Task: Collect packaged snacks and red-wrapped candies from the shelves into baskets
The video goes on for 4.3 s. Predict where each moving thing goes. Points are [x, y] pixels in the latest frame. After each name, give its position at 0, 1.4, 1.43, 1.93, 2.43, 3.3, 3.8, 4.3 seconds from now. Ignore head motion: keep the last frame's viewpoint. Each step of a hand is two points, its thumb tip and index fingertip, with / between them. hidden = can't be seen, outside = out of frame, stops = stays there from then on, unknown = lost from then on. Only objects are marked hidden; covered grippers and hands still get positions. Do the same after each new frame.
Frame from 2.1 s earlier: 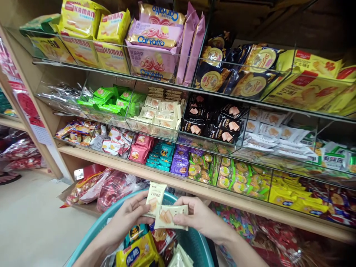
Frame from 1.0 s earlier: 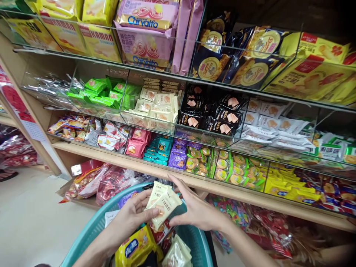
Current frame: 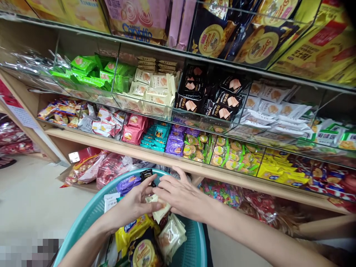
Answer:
cream wafer packets: [160, 207] [167, 237] [166, 236] [167, 233] [169, 225] stops
teal plastic basket: [136, 230] [136, 230] [136, 230] [136, 230] [136, 230] [139, 260] [144, 234] [153, 222]
left hand: [162, 203]/[160, 175] [143, 175]/[146, 169] [143, 174]/[146, 169] [136, 172]/[139, 167] [117, 166]/[122, 163] outside unknown
right hand: [168, 204]/[155, 195] [176, 241]/[162, 223] [175, 241]/[162, 222] [174, 242]/[163, 221] [180, 241]/[171, 211] [201, 213]/[201, 200] [203, 212]/[202, 201] [204, 215]/[201, 210]

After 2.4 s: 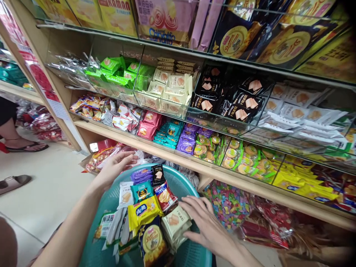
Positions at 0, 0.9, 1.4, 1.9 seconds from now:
teal plastic basket: [146, 222] [151, 239] [156, 218] [162, 211]
left hand: [134, 156]/[137, 154] [121, 248]/[120, 243] unknown
right hand: [187, 233]/[180, 204] [209, 210]/[209, 199] [211, 210]/[210, 200] [211, 214]/[208, 209]

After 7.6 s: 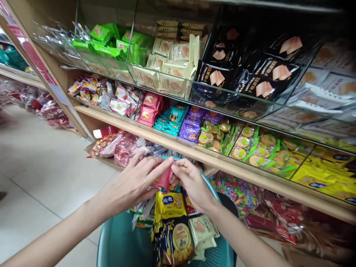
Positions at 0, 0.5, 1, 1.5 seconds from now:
red snack packets: [162, 178] [147, 219] outside outside
left hand: [156, 183]/[173, 160] [141, 226]/[162, 194] [151, 264]/[151, 266] [148, 265]/[150, 264]
right hand: [174, 166]/[174, 169] [183, 180]/[180, 178] [200, 184]/[196, 180] [203, 186]/[198, 182]

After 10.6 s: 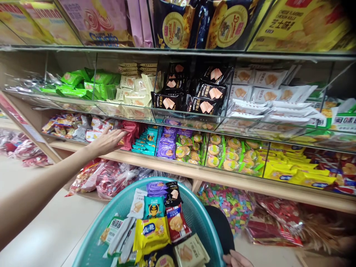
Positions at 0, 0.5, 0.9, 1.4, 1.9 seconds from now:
red snack packets: [126, 138] [126, 137] [136, 145] [165, 240] [186, 232]
left hand: [122, 143]/[127, 134] [121, 141]/[122, 137] [133, 147]/[128, 144] [168, 255]/[160, 235] [180, 239]/[186, 217]

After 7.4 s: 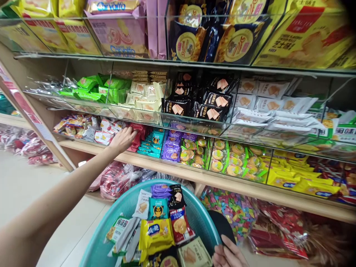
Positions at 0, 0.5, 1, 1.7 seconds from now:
red snack packets: [135, 137] [135, 138] [132, 140] [174, 236]
left hand: [132, 140]/[138, 132] [132, 139]/[135, 137] [128, 141]/[128, 139] [175, 246]/[168, 231]

